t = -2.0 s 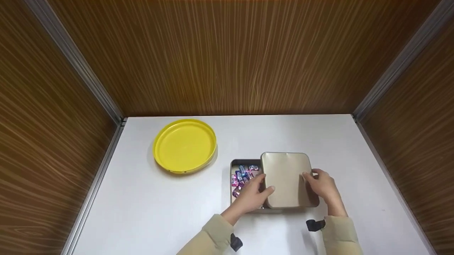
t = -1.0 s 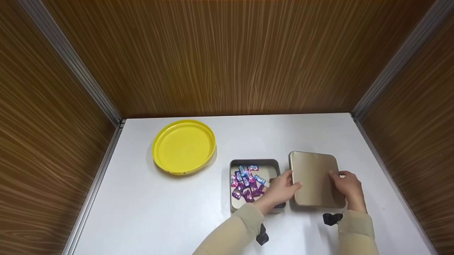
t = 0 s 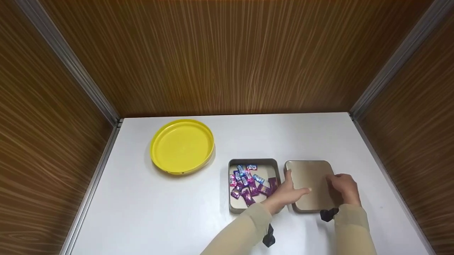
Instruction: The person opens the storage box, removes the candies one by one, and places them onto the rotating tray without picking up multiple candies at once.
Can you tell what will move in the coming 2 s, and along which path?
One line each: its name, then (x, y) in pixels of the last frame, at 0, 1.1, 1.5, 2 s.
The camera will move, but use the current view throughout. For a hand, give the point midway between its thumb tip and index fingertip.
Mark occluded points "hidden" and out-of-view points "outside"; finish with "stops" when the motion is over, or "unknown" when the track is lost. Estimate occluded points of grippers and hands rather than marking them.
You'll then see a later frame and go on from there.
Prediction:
left hand: (302, 177) (305, 178) (304, 175) (286, 166)

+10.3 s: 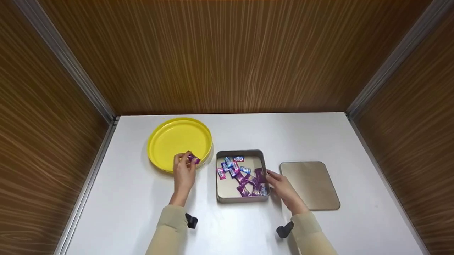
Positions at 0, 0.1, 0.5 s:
purple wrapped candy: hidden (189, 156) (179, 153)

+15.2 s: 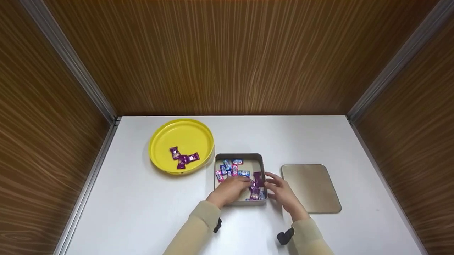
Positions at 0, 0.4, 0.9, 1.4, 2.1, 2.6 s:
purple wrapped candy: hidden (249, 184) (242, 185) (240, 185) (239, 183) (233, 175)

